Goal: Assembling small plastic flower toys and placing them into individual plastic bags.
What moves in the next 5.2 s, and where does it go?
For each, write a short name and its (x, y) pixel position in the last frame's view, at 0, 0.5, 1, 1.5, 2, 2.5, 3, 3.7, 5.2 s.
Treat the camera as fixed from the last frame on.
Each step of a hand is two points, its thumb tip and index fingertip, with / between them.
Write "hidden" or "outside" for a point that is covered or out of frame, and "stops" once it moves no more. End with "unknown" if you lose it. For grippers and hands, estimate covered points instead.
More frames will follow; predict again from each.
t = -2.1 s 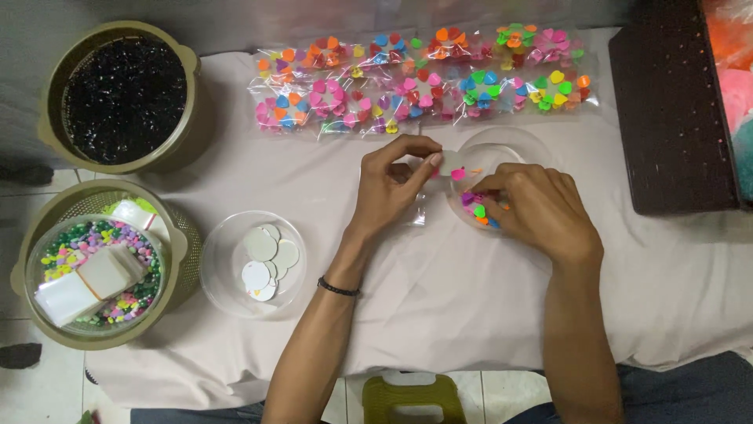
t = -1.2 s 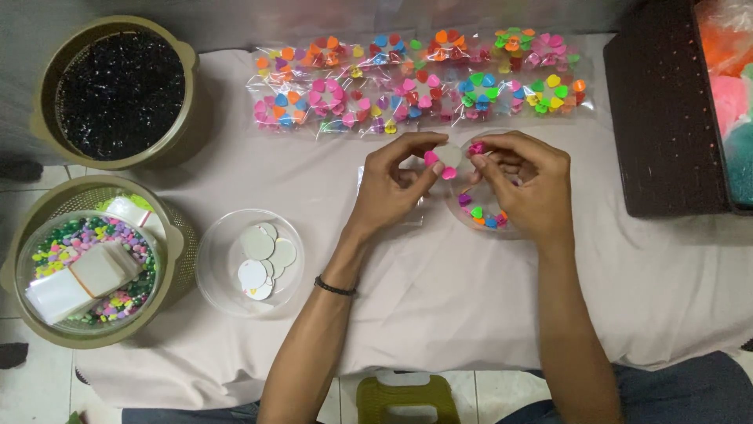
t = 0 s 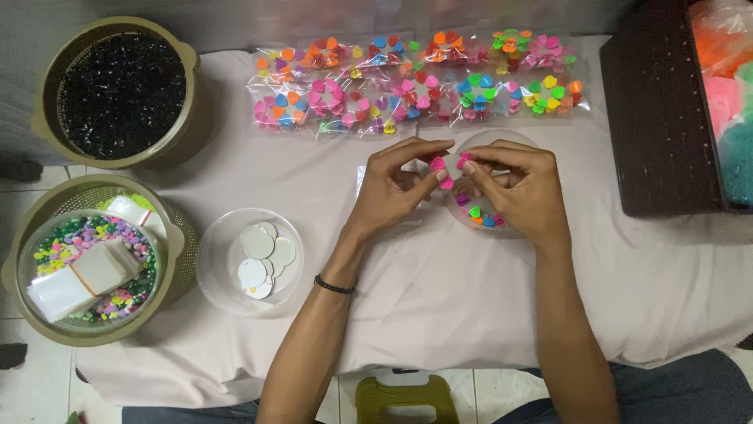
round cardboard disc with heart clips: (451, 166) (450, 161) (456, 154) (451, 165) (459, 172) (458, 165) (455, 163) (433, 145) (441, 156)
pink heart clip: (464, 160) (463, 155) (471, 155) (460, 175) hidden hidden hidden hidden hidden
left hand: (448, 173)/(452, 144) (442, 164)/(441, 141) (449, 167)/(442, 129) (442, 160)/(451, 144) (447, 172)/(447, 159) (445, 170)/(445, 164) (445, 167)/(440, 159) (426, 146)/(423, 118) (437, 158)/(431, 133)
right hand: (465, 164)/(459, 155) (464, 160)/(464, 140) (466, 155)/(466, 141) (463, 155)/(462, 143) (458, 160)/(457, 156) (461, 151)/(459, 150) (456, 152)/(459, 147) (503, 175)/(489, 164) (491, 149)/(497, 147)

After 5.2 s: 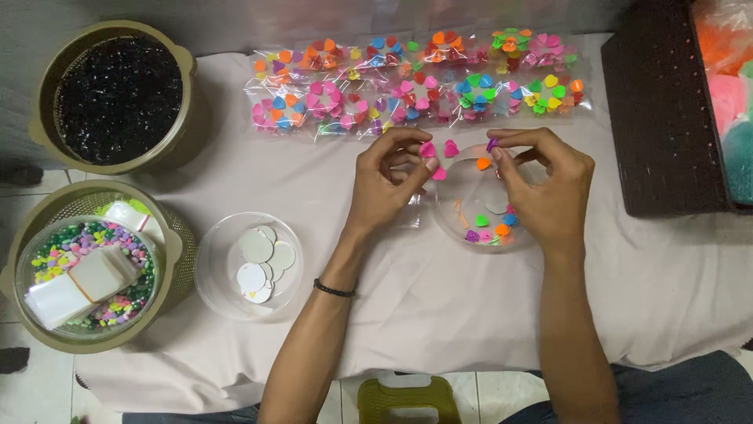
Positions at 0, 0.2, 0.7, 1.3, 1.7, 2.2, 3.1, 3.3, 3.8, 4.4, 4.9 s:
purple heart clip: (492, 145) (495, 144) (522, 136) (471, 180) stops
orange heart clip: hidden hidden (511, 180) (511, 180) (511, 180) (511, 180) (476, 147) (468, 152) (462, 156) (455, 146) (458, 151)
left hand: (436, 160)/(430, 134) (440, 162)/(440, 138) (439, 162)/(436, 130) (433, 161)/(428, 148) (442, 167)/(440, 153) (436, 155)/(439, 127) (443, 167)/(452, 136) (449, 171)/(456, 138) (447, 170)/(452, 138) (441, 164)/(443, 131) (444, 168)/(446, 137)
right hand: (490, 150)/(496, 148) (490, 146)/(503, 127) (519, 139)/(522, 125) (512, 163)/(512, 152) (521, 169)/(498, 158) (518, 178)/(510, 162) (476, 154)/(478, 140) (470, 160)/(470, 145) (468, 160)/(465, 147) (456, 171)/(470, 131) (476, 175)/(487, 131)

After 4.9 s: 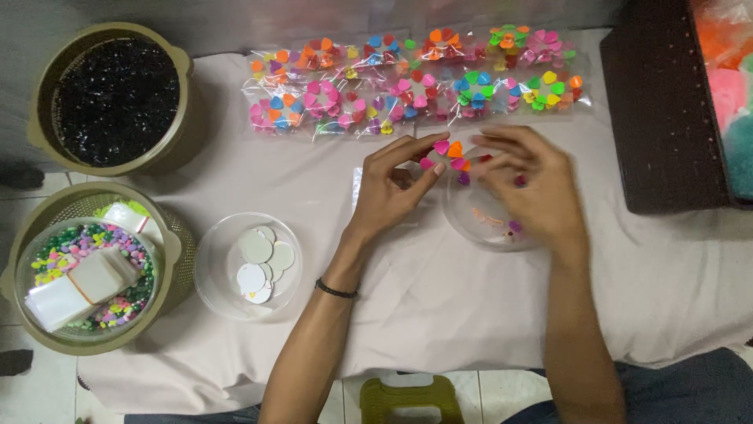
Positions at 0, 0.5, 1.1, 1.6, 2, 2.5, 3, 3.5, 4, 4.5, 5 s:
orange heart clip: (455, 150) (439, 137) (443, 141) (426, 144) (427, 148) (427, 151) stops
orange heart clip: (462, 165) (462, 165) (479, 154) (454, 161) (459, 157) (453, 163) (454, 161) (454, 159) (453, 149) stops
left hand: (442, 167)/(444, 136) (435, 159)/(429, 123) (443, 170)/(435, 130) (437, 156)/(433, 129) (444, 167)/(429, 132) (443, 165)/(432, 132) (437, 162)/(435, 136) (439, 164)/(436, 137) (437, 156)/(430, 130) (440, 161)/(428, 130) (434, 157)/(434, 133)
right hand: (474, 174)/(485, 129) (492, 179)/(489, 164) (481, 165)/(488, 165) (449, 170)/(457, 148) (453, 168)/(466, 146) (450, 171)/(458, 151) (451, 168)/(455, 148) (449, 163)/(455, 146) (443, 177)/(458, 135) (440, 178)/(452, 148) (454, 165)/(461, 147)

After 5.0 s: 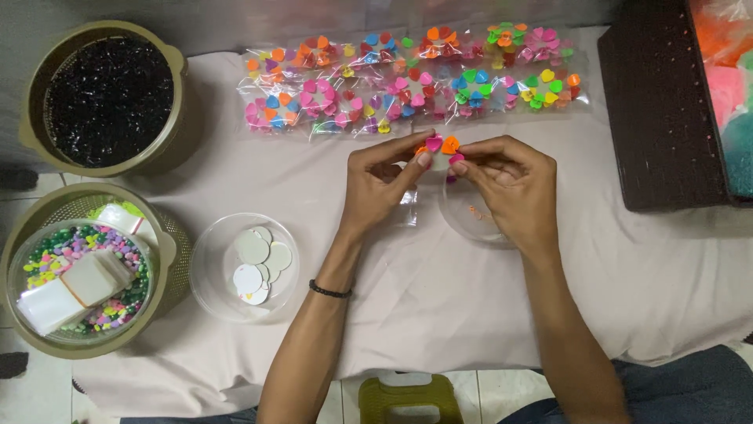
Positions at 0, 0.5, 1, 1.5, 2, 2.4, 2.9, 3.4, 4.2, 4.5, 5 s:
round cardboard disc with heart clips: (440, 159) (440, 153) (437, 147) (432, 141) stops
orange heart clip: (449, 145) (451, 139) (445, 133) (434, 123) (435, 124) (436, 125) (434, 125) stops
pink heart clip: hidden hidden (517, 176) (497, 141) (458, 151) (457, 150) (454, 150) (479, 142) (487, 199) stops
left hand: (431, 156)/(431, 131) (431, 158)/(429, 129) (427, 155)/(422, 127) (422, 149)/(417, 115) (426, 151)/(422, 115) (433, 151)/(425, 117) (435, 153)/(424, 117) (428, 151)/(415, 116) (429, 155)/(420, 120) (430, 154)/(421, 119) (428, 153)/(418, 125)
right hand: (452, 163)/(459, 145) (473, 151)/(471, 137) (524, 184)/(516, 168) (503, 137)/(500, 131) (463, 153)/(467, 144) (458, 156)/(471, 134) (450, 158)/(466, 141) (474, 150)/(487, 132) (527, 216)/(523, 200) (517, 203)/(525, 202) (530, 208)/(518, 195)

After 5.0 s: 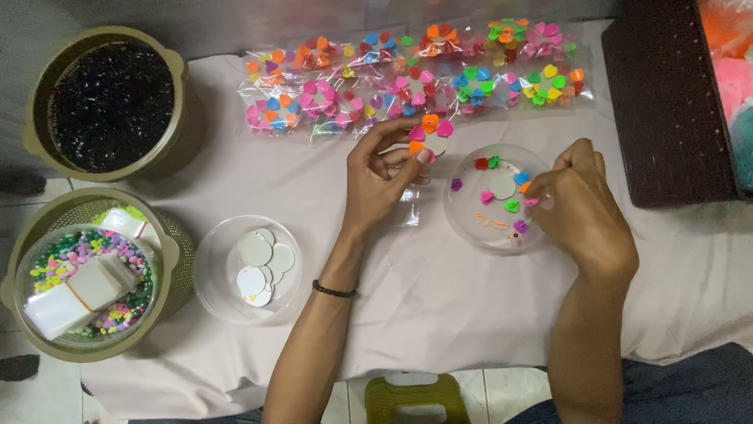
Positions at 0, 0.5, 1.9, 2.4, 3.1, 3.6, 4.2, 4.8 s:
orange heart clip: (416, 147) (415, 148) (426, 159) (428, 162) (420, 150) (419, 148) (423, 155) (429, 160)
orange heart clip: (429, 122) (426, 124) (431, 136) (434, 138) (431, 126) (425, 123) (427, 131) (435, 137)
light pink heart clip: (532, 201) hidden (462, 149) (457, 156) (527, 137) (462, 221) stops
orange heart clip: (525, 187) (525, 187) (525, 187) (525, 187) (525, 187) (521, 184) (503, 169) (477, 147)
left hand: (428, 153)/(417, 125) (428, 152)/(413, 129) (440, 160)/(431, 116) (444, 162)/(435, 121) (429, 151)/(426, 119) (429, 150)/(418, 107) (434, 155)/(423, 129) (440, 161)/(433, 125)
right hand: (533, 207)/(520, 193) (514, 185)/(517, 177) (462, 152)/(466, 148) (456, 157)/(458, 153) (533, 137)/(533, 130) (530, 191)/(520, 178) (487, 157)/(494, 157) (468, 159)/(473, 137)

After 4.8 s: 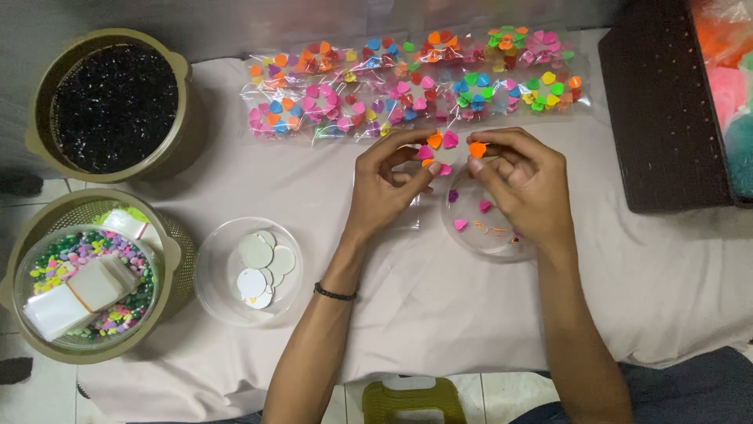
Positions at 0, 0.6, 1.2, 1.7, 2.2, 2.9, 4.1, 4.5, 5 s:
round cardboard disc with heart clips: (441, 153) (448, 156) (446, 160) (444, 160) (452, 167) (445, 160) (448, 157) (490, 146) (492, 147)
small clear plastic bag: (398, 207) (398, 207) (398, 207) (398, 207) (398, 207) (398, 207) (398, 207) (401, 203) (405, 156)
orange heart clip: (434, 140) (440, 142) (441, 145) (441, 147) (451, 154) (441, 147) (440, 144) hidden hidden
orange heart clip: (476, 150) (466, 155) (461, 161) (458, 164) (466, 173) (460, 161) (463, 155) hidden hidden
left hand: (439, 164)/(433, 129) (443, 170)/(435, 134) (441, 169)/(434, 136) (441, 167)/(439, 136) (449, 177)/(447, 145) (445, 170)/(438, 137) (439, 169)/(432, 136) (406, 192)/(433, 160) (415, 172)/(411, 140)
right hand: (467, 162)/(472, 140) (461, 159)/(463, 146) (463, 165)/(469, 150) (462, 164)/(467, 137) (461, 156)/(463, 155) (460, 158)/(467, 132) (449, 172)/(462, 136) (491, 143)/(493, 131) (492, 142)/(494, 131)

